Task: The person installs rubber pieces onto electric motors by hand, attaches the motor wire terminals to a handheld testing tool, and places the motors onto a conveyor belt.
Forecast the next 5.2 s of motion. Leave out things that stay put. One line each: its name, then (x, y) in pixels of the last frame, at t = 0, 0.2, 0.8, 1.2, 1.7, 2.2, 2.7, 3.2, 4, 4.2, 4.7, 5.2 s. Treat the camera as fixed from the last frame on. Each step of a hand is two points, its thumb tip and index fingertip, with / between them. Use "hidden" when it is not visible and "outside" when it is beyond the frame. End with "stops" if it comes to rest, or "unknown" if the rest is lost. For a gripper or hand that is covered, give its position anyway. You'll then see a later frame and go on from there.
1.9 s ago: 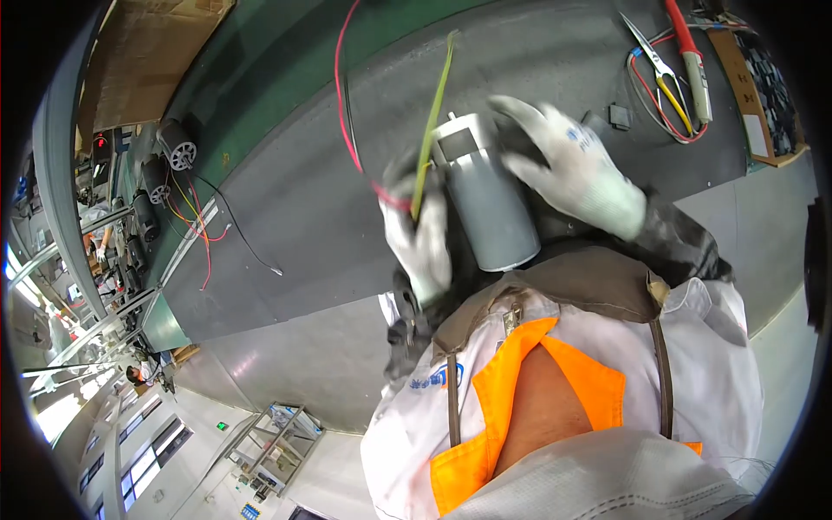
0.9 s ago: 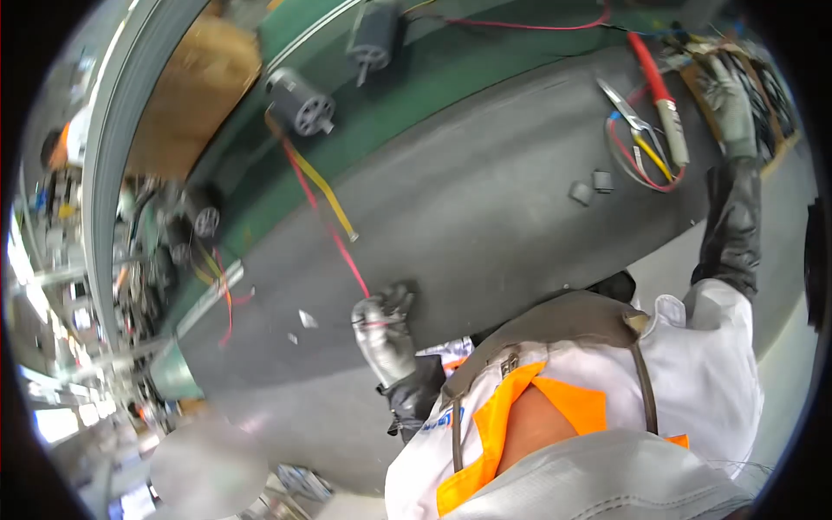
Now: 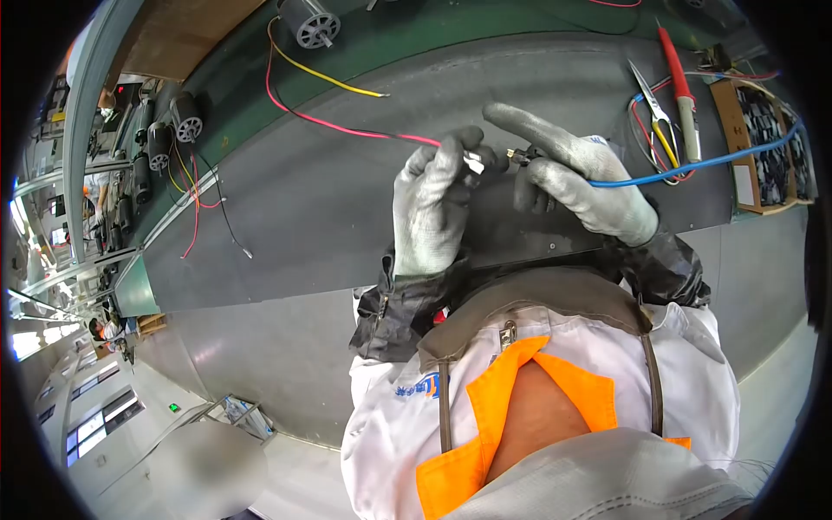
grey electric motor with wires: outside outside outside outside outside outside outside outside outside outside (386, 27) (537, 183)
blue test cable with clips: (650, 178) (649, 167) (649, 165) (649, 167) (611, 125) (649, 135) (640, 113) (644, 117) (646, 35) hidden hidden hidden
red and grey test probe: (681, 90) (681, 90) (681, 90) (681, 90) (681, 90) (582, 27) (389, 44) (589, 31) (695, 112) stops
small dark rubber piece: (598, 150) (598, 150) (598, 150) (598, 150) (598, 150) (598, 150) (598, 150) (598, 150) (598, 150) (598, 150) (605, 143) (613, 137)
left hand: (449, 146)/(476, 141) (455, 119)/(484, 115) (482, 111)/(509, 114) (492, 111)/(518, 121) (467, 116)/(496, 119) (460, 120)/(499, 120) (429, 127)/(475, 120) (446, 124)/(480, 121) (286, 183)/(252, 184) (335, 51)/(302, 24) (384, 46)/(331, 36) (544, 170)/(510, 115)
right hand: (531, 174)/(492, 118) (531, 161)/(496, 95) (539, 157)/(504, 90) (542, 155)/(509, 87) (612, 129)/(599, 72) (607, 48)/(597, 27) (409, 38)/(390, 27) (609, 38)/(609, 27) (632, 71)/(630, 47) (646, 102)/(634, 87) (611, 167)/(613, 149) (622, 146)/(612, 122)

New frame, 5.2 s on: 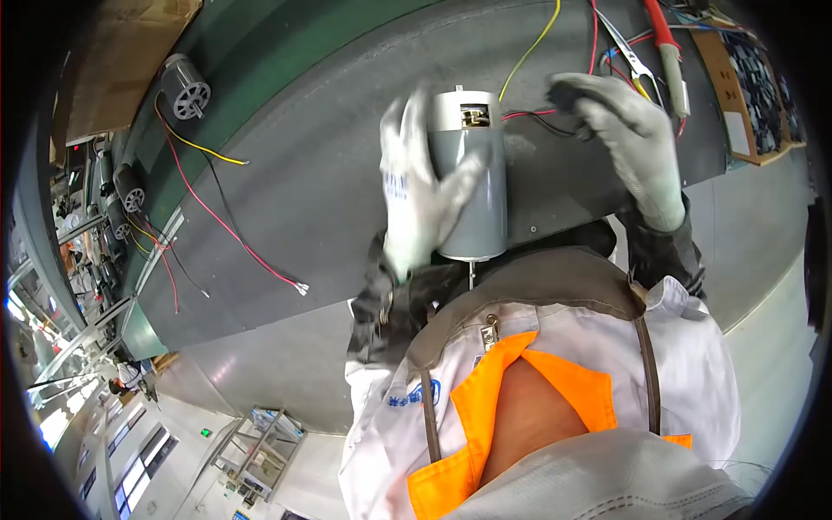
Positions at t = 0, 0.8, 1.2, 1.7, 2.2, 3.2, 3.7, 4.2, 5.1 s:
grey electric motor with wires: (468, 175) (482, 178) (486, 177) (493, 176) (492, 171) (496, 160) (453, 195) (512, 157) (510, 157)
small dark rubber piece: (563, 96) (479, 116) (477, 114) (483, 113) (479, 112) (474, 112) hidden hidden hidden
small dark rubber piece: (585, 113) (585, 113) (585, 113) (585, 113) (585, 113) (585, 113) (585, 113) (616, 95) (493, 103)
left hand: (477, 154)/(421, 94) (439, 111)/(450, 90) (444, 109)/(455, 88) (464, 101)/(466, 85) (460, 107)/(450, 87) (442, 123)/(456, 90) (382, 142)/(365, 134) (444, 88)/(452, 85) (466, 93)/(470, 76)
right hand: (579, 106)/(560, 76) (497, 109)/(468, 67) (488, 112)/(464, 63) (491, 108)/(477, 99) (502, 103)/(479, 60) (503, 97)/(485, 87) (552, 153)/(537, 135) (622, 113)/(626, 85) (507, 96)/(498, 85)

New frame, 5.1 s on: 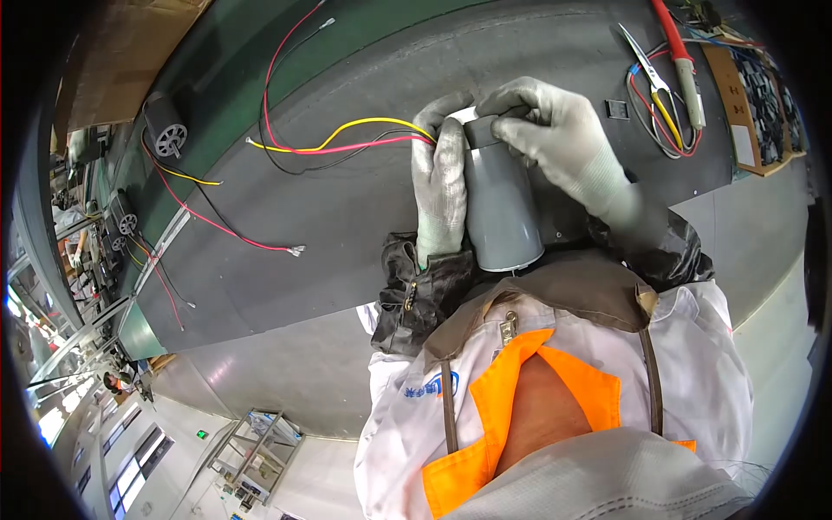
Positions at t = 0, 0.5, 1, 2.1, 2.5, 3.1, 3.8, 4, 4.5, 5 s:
grey electric motor with wires: (498, 194) (499, 197) (499, 197) (487, 181) (499, 192) (490, 183) outside stops
blue test cable with clips: hidden hidden hidden hidden hidden hidden hidden hidden (686, 108) (724, 168)
small dark rubber piece: (482, 131) hidden hidden (499, 112) (511, 120) (489, 128) hidden hidden hidden hidden
left hand: (452, 122)/(457, 101) (464, 117)/(460, 98) (484, 115)/(461, 94) (472, 120)/(462, 96) (482, 127)/(503, 103) (535, 274)/(497, 215) (358, 143)/(368, 131) (451, 188)/(448, 164) (513, 226)/(520, 208) (563, 106)/(566, 104)
right hand: (497, 125)/(488, 111) (499, 124)/(475, 97) (522, 127)/(493, 83) (523, 121)/(516, 85) (540, 104)/(525, 92) (560, 238)/(538, 165) (743, 88)/(743, 77) (748, 56)/(741, 46) (579, 162)/(559, 154) (618, 152)/(591, 84)

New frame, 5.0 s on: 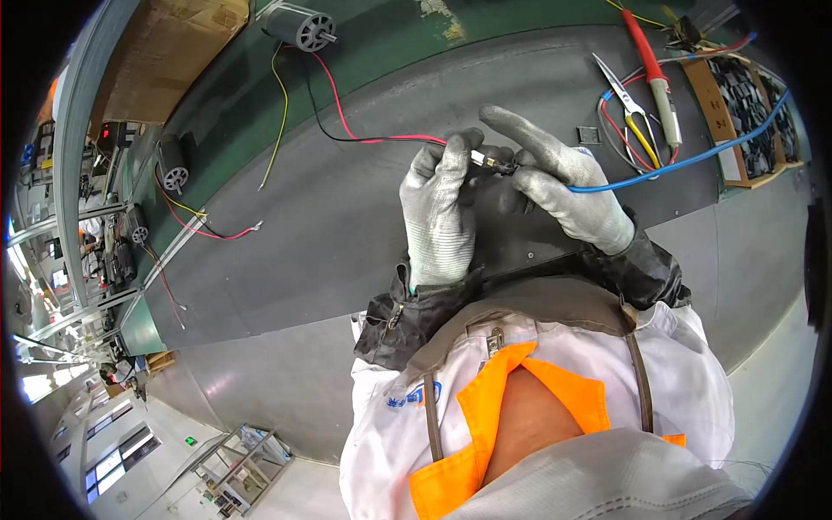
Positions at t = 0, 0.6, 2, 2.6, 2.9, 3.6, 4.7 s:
blue test cable with clips: (650, 175) (652, 162) (659, 165) (653, 146) (609, 97) (611, 93) (630, 111)
red and grey test probe: (655, 77) (655, 77) (655, 77) (655, 77) (658, 69) (366, 15) (669, 77)
left hand: (454, 141)/(475, 138) (456, 135)/(488, 123) (484, 130)/(507, 127) (478, 129)/(507, 130) (434, 126)/(462, 112) (441, 131)/(472, 120) (437, 136)/(464, 139)
right hand: (525, 180)/(491, 114) (526, 165)/(499, 104) (542, 169)/(519, 102) (529, 167)/(506, 103) (662, 100)/(673, 78) (403, 8)/(391, 4) (588, 165)/(557, 126)

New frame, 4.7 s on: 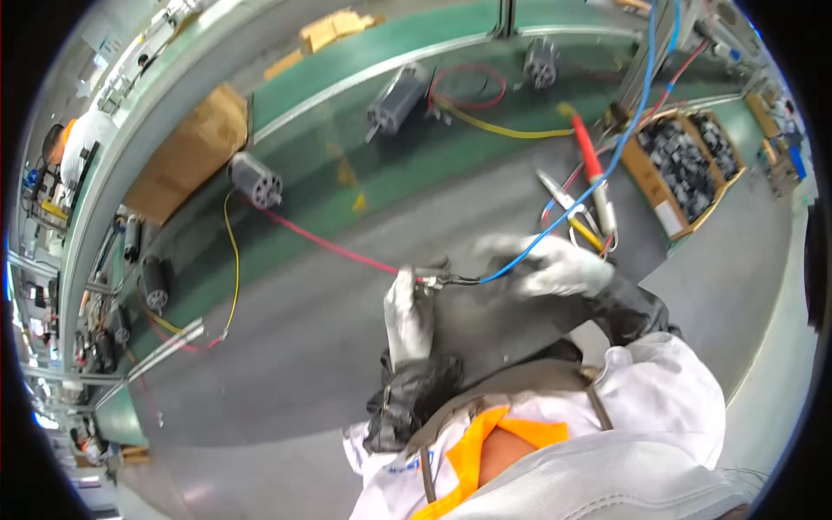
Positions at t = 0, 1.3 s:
grey electric motor with wires: (398, 99) (427, 223)
left hand: (401, 276)/(423, 275) (435, 246)/(389, 231)
right hand: (518, 284)/(493, 256) (541, 253)/(539, 240)

